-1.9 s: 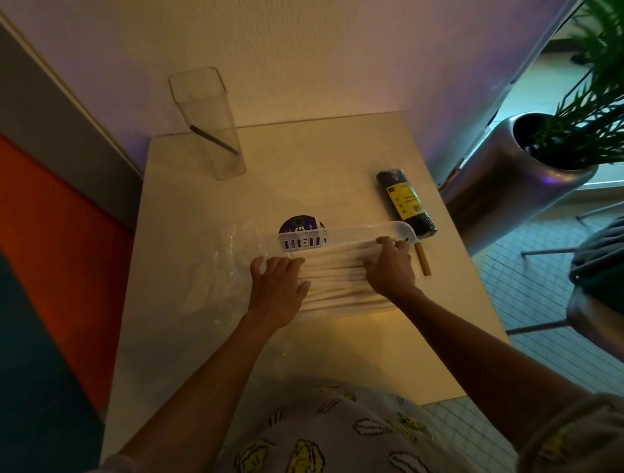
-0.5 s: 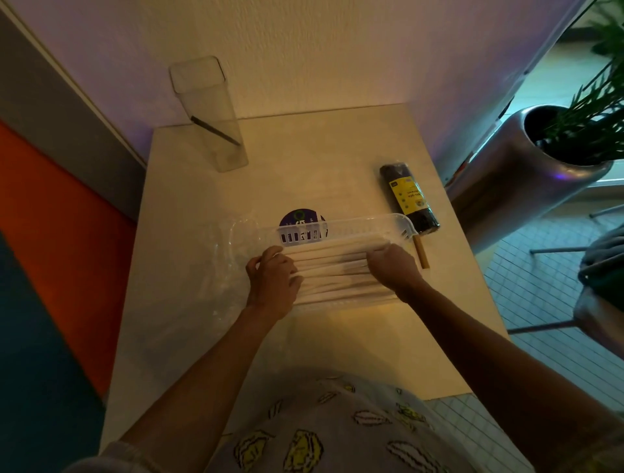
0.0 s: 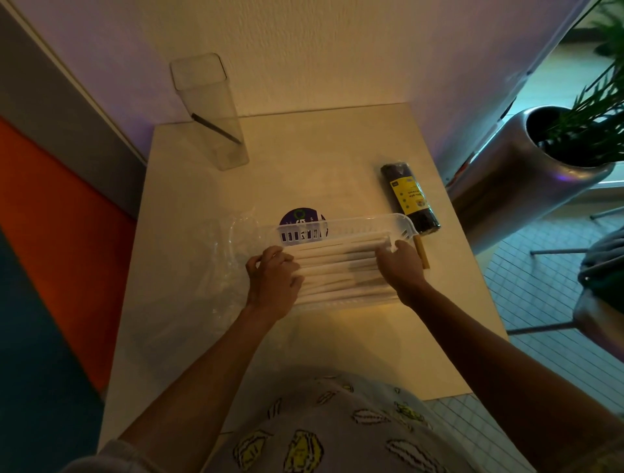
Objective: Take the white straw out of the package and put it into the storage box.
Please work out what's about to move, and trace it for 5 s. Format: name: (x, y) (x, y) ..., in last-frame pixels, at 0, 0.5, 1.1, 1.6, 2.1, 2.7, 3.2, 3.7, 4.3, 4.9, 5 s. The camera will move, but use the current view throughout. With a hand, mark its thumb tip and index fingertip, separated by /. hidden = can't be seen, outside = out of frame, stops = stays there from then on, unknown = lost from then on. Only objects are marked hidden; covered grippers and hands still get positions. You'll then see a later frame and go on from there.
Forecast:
left hand: (299, 280)/(297, 269) (300, 278)/(299, 269) (299, 277)/(302, 268) (297, 273)/(302, 262) (307, 286)/(312, 274) (280, 287)/(302, 263) (279, 286)/(303, 263) (284, 285)/(304, 264) (304, 279)/(302, 277) (314, 299)/(314, 285) (314, 295)/(314, 283)
right hand: (381, 245)/(384, 249) (372, 249)/(376, 262) (373, 250)/(375, 262) (379, 247)/(382, 264) (378, 274)/(398, 262) (344, 282)/(336, 276) (341, 284)/(334, 284) (335, 283)/(323, 267) (348, 279)/(338, 249) (373, 265)/(372, 240) (376, 267)/(373, 241)

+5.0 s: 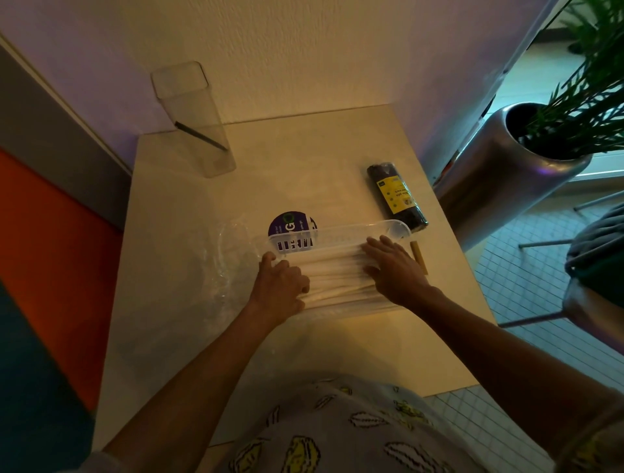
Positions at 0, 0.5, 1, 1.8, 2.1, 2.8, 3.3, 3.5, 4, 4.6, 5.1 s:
left hand: (306, 297)/(305, 286) (300, 301)/(298, 288) (308, 304)/(310, 277) (295, 301)/(302, 289) (303, 288)/(305, 279) (305, 289)/(303, 282) (288, 276)/(285, 252) (286, 279)/(287, 256) (268, 267)/(255, 243) (266, 261)/(267, 258) (267, 261)/(266, 256)
right hand: (366, 267)/(362, 240) (375, 267)/(372, 257) (366, 284)/(357, 262) (361, 299)/(354, 275) (362, 300)/(360, 277) (362, 281)/(350, 258) (360, 275)/(352, 256) (359, 269)/(351, 250) (363, 256)/(370, 235) (375, 238)/(382, 247) (380, 236)/(378, 250)

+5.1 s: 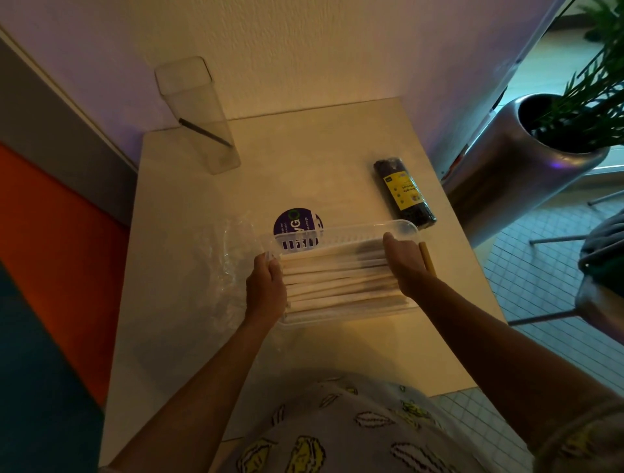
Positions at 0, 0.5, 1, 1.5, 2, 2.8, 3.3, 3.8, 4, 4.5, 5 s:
right hand: (386, 233)/(385, 248) (387, 230)/(379, 246) (389, 234)/(386, 251) (392, 242)/(393, 257) (399, 241)/(398, 260) (374, 272)/(375, 256) (383, 269)/(378, 259) (360, 277)/(354, 261) (332, 288)/(323, 274) (324, 293)/(318, 278) (322, 281)/(321, 274)

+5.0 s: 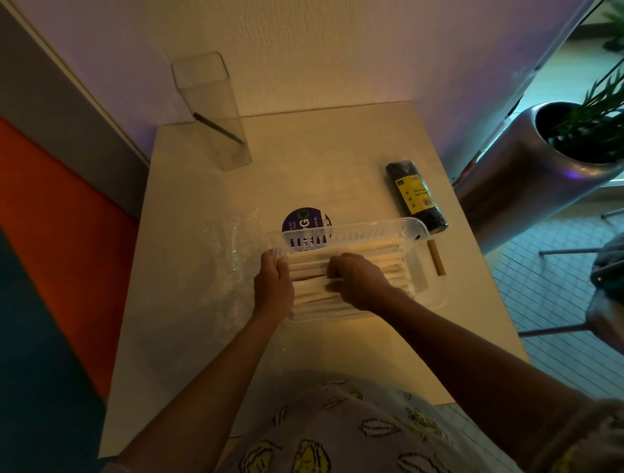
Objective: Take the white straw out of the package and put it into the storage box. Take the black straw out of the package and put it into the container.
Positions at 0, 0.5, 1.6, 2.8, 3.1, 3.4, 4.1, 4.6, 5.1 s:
clear storage basket with wooden handles: (353, 269) (352, 270) (328, 201) (324, 122) (325, 112) (325, 106) (321, 112) stops
bunch of white straws: (338, 276) (342, 278) (324, 206) (321, 127) (322, 118) (321, 112) (319, 103) stops
tall clear container: (214, 112) (214, 112) (214, 112) (214, 112) (214, 112) (214, 112) (214, 112) (208, 102) (249, 128)
left hand: (281, 256)/(279, 251) (282, 255)/(286, 264) (252, 187)/(259, 208) (284, 144)/(274, 147) (287, 128)/(277, 142) (287, 122)/(276, 131) (230, 83)/(170, 83) (214, 73)/(179, 85) (283, 116)/(222, 102)
right hand: (330, 282)/(329, 275) (325, 277)/(322, 271) (386, 219)/(412, 198) (383, 130)/(385, 129) (386, 113)/(385, 117) (382, 110)/(382, 112) (272, 70)/(276, 52) (222, 76)/(220, 78) (364, 137)/(370, 124)

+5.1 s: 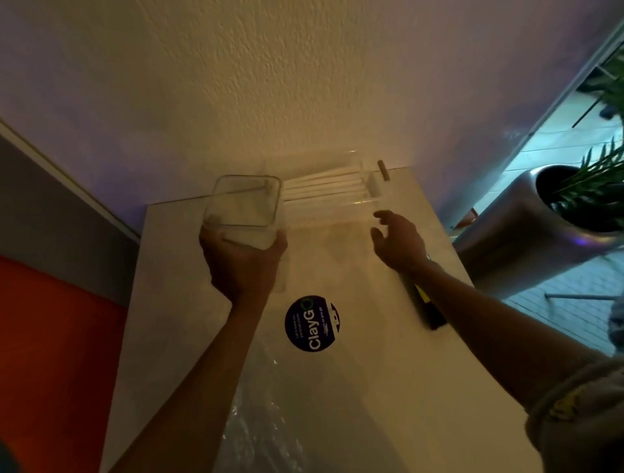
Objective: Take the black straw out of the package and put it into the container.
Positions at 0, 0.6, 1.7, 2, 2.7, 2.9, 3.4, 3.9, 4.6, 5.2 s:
tall clear container: (247, 226) (348, 295) (378, 358) (390, 369) stops
black straw package with yellow label: (427, 300) (430, 290) (483, 369) (545, 435) (466, 443) (448, 437) (434, 430) (416, 426) (397, 447) (396, 433)
left hand: (286, 231)/(218, 218) (394, 318)/(330, 276) (396, 419)/(363, 334) (375, 449)/(355, 323) (436, 353)/(414, 310) (419, 349)/(403, 318) (422, 354)/(396, 315) (411, 360)/(390, 323) (381, 391)/(373, 349) (382, 366)/(363, 321)
right hand: (371, 230)/(375, 214) (392, 276)/(406, 241) (439, 305)/(470, 260) (470, 324)/(509, 270) (413, 286)/(431, 238) (422, 282)/(424, 241) (417, 284)/(416, 256) (416, 265)/(414, 257) (465, 216)/(445, 200) (414, 266)/(409, 231)

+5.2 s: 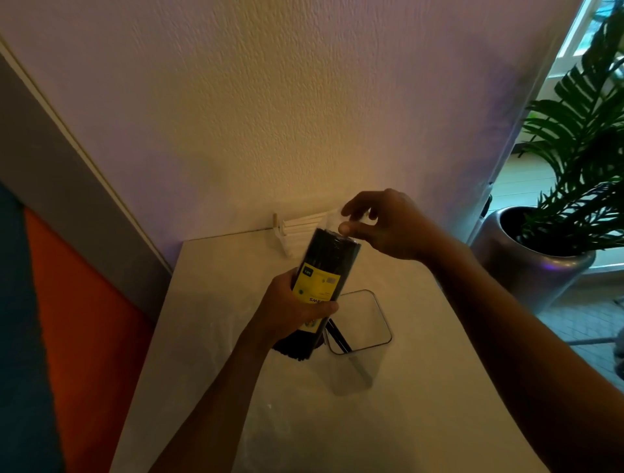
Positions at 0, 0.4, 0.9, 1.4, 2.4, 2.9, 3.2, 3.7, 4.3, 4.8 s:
black straw package with yellow label: (315, 294) (306, 293) (306, 281) (303, 281) (309, 292) (309, 292) (309, 292) (313, 291) (309, 296) (311, 297)
left hand: (334, 307)/(323, 279) (322, 306)/(312, 281) (322, 297)/(303, 273) (315, 295)/(300, 275) (324, 307)/(307, 277) (324, 310)/(307, 281) (326, 312)/(308, 283) (328, 312)/(313, 280) (328, 317)/(308, 289) (328, 317)/(310, 289)
right hand: (339, 224)/(342, 212) (346, 219)/(342, 220) (335, 215)/(331, 218) (368, 223)/(345, 223) (350, 259)/(338, 250) (342, 256)/(338, 247) (345, 251)/(336, 245) (349, 251)/(337, 245) (357, 241)/(343, 234) (350, 237)/(341, 232)

